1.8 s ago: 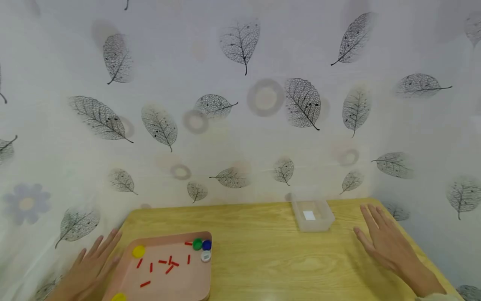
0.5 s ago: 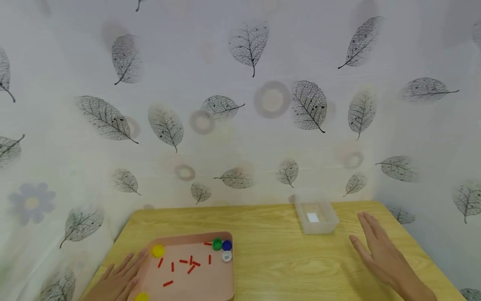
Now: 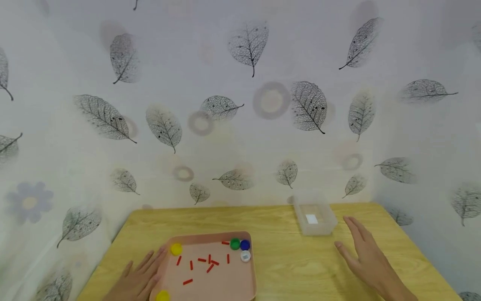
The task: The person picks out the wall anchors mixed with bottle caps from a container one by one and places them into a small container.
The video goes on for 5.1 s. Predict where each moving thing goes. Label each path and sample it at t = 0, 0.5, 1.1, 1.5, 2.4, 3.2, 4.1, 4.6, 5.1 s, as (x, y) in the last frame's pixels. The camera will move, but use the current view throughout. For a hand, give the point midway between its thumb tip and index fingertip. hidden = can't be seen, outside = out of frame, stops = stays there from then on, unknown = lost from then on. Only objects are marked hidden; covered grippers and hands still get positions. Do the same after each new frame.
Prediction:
pink tray: (203, 268) (226, 267) (246, 267) (253, 267) stops
red wall anchor: (228, 258) (228, 258) (228, 258) (228, 258) (228, 258) (268, 258) (268, 257) (270, 251) (278, 239)
left hand: (165, 265) (185, 261) (204, 259) (210, 258) (211, 257) (212, 258) (213, 258) (212, 275) (213, 269)
right hand: (340, 229) (323, 224) (313, 221) (297, 223) (274, 243) (272, 256) (270, 259) (273, 253) (278, 245)

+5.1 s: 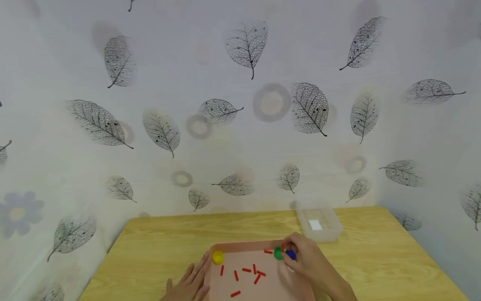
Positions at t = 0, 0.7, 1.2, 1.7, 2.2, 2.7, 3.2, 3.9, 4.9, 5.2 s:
red wall anchor: (283, 248) (301, 226) (315, 217) (321, 215) (322, 215) (321, 218) (322, 228) stops
left hand: (213, 282) (212, 272) (212, 276) (213, 279) (213, 270) stops
right hand: (283, 254) (302, 231) (316, 220) (320, 218) (322, 218) (322, 220) (321, 220) (320, 218) (303, 232) (291, 240)

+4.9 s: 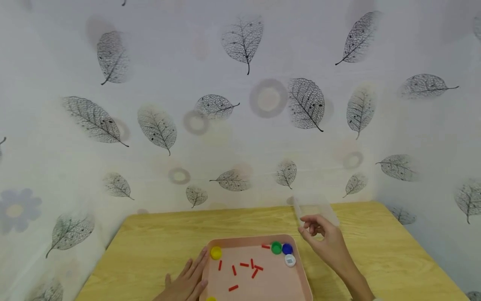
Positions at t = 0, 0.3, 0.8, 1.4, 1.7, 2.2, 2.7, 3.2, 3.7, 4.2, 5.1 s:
red wall anchor: (259, 268) (259, 268) (259, 268) (259, 268) (259, 268) (258, 266) (258, 267) (260, 266) (263, 256) (268, 243) (284, 220)
right hand: (300, 226) (288, 234) (272, 251) (264, 266) (263, 267) (263, 270) (263, 271) (264, 269) (268, 261) (272, 249) (288, 225)

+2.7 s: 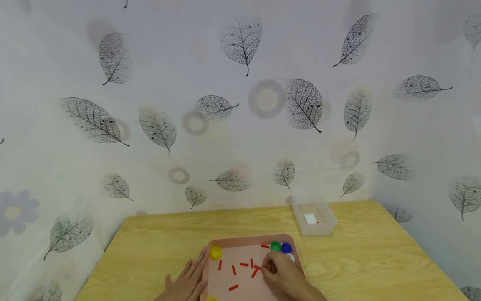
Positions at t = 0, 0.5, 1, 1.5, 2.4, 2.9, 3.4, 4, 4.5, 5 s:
red wall anchor: (258, 268) (259, 266) (262, 257) (267, 244) (283, 220) (294, 209) (307, 207) (314, 208) (314, 210) (310, 224)
right hand: (262, 271) (263, 269) (267, 261) (271, 250) (287, 226) (300, 215) (313, 212) (317, 214) stops

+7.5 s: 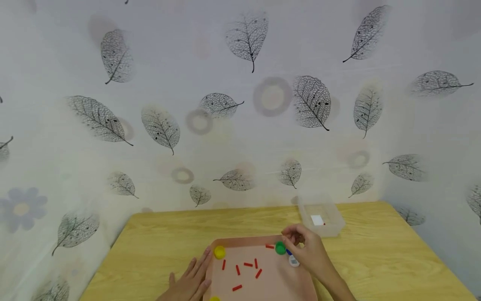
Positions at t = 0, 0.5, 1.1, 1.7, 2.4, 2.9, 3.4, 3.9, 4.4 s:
red wall anchor: (259, 273) (259, 273) (259, 273) (259, 273) (259, 273) (261, 267) (267, 257) (273, 244) (280, 230)
right hand: (282, 237) (271, 256) (264, 272) (260, 276) (258, 278) (262, 271) (267, 261) (272, 248) (279, 234)

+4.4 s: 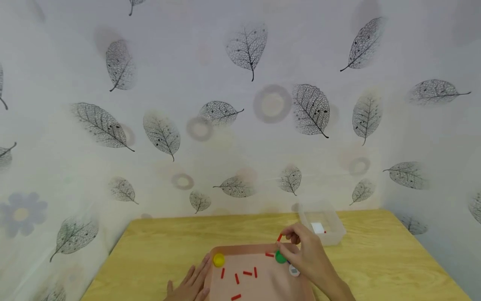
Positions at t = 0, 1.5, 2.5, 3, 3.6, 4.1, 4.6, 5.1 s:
red wall anchor: (280, 237) (316, 214) (321, 215) (321, 217) (319, 231) hidden hidden hidden
right hand: (279, 242) (317, 216) (322, 217) (322, 219) (321, 220) (322, 219) (318, 219) (307, 220)

